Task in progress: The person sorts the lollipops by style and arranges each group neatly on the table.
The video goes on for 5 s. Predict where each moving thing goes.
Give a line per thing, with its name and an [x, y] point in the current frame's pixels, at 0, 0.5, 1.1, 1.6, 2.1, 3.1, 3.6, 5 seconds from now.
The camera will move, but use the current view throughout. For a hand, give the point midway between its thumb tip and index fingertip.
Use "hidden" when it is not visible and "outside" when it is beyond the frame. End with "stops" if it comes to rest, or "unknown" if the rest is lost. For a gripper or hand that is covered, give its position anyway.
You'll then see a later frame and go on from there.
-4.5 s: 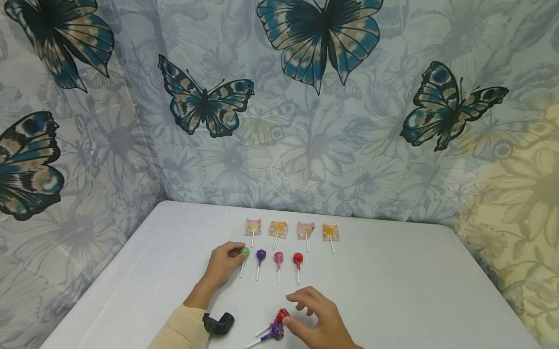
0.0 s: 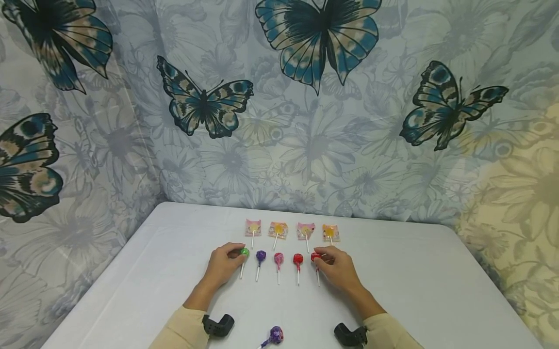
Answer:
right hand: [322, 256] [323, 257] [320, 257] [325, 253] [322, 267] [291, 309] [283, 321] [279, 335]

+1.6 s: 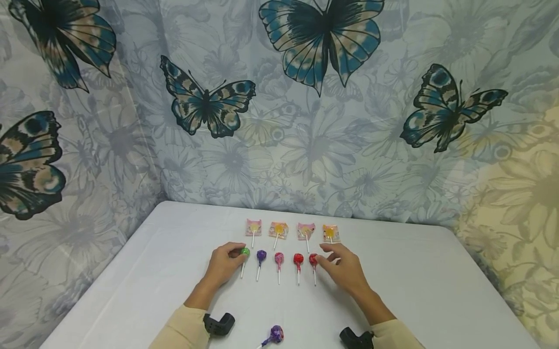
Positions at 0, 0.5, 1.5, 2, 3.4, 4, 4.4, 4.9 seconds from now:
purple round lollipop: [275, 334] [275, 334] [275, 334] [275, 334] [277, 336] [288, 319] [308, 298] [331, 268]
right hand: [326, 253] [324, 267] [293, 308] [284, 320] [280, 334] [290, 318] [311, 297] [336, 269]

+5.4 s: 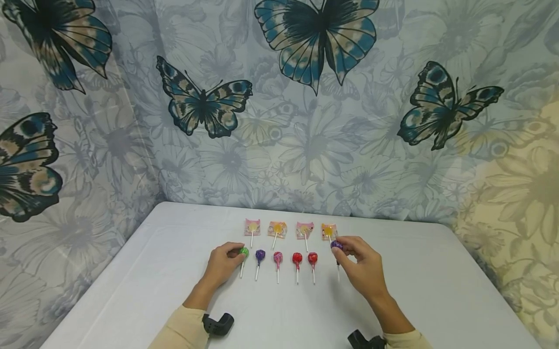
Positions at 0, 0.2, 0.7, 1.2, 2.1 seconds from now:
purple round lollipop: [336, 247] [335, 247] [334, 250] [331, 255] [329, 259]
right hand: [342, 247] [341, 245] [339, 247] [337, 252] [335, 257]

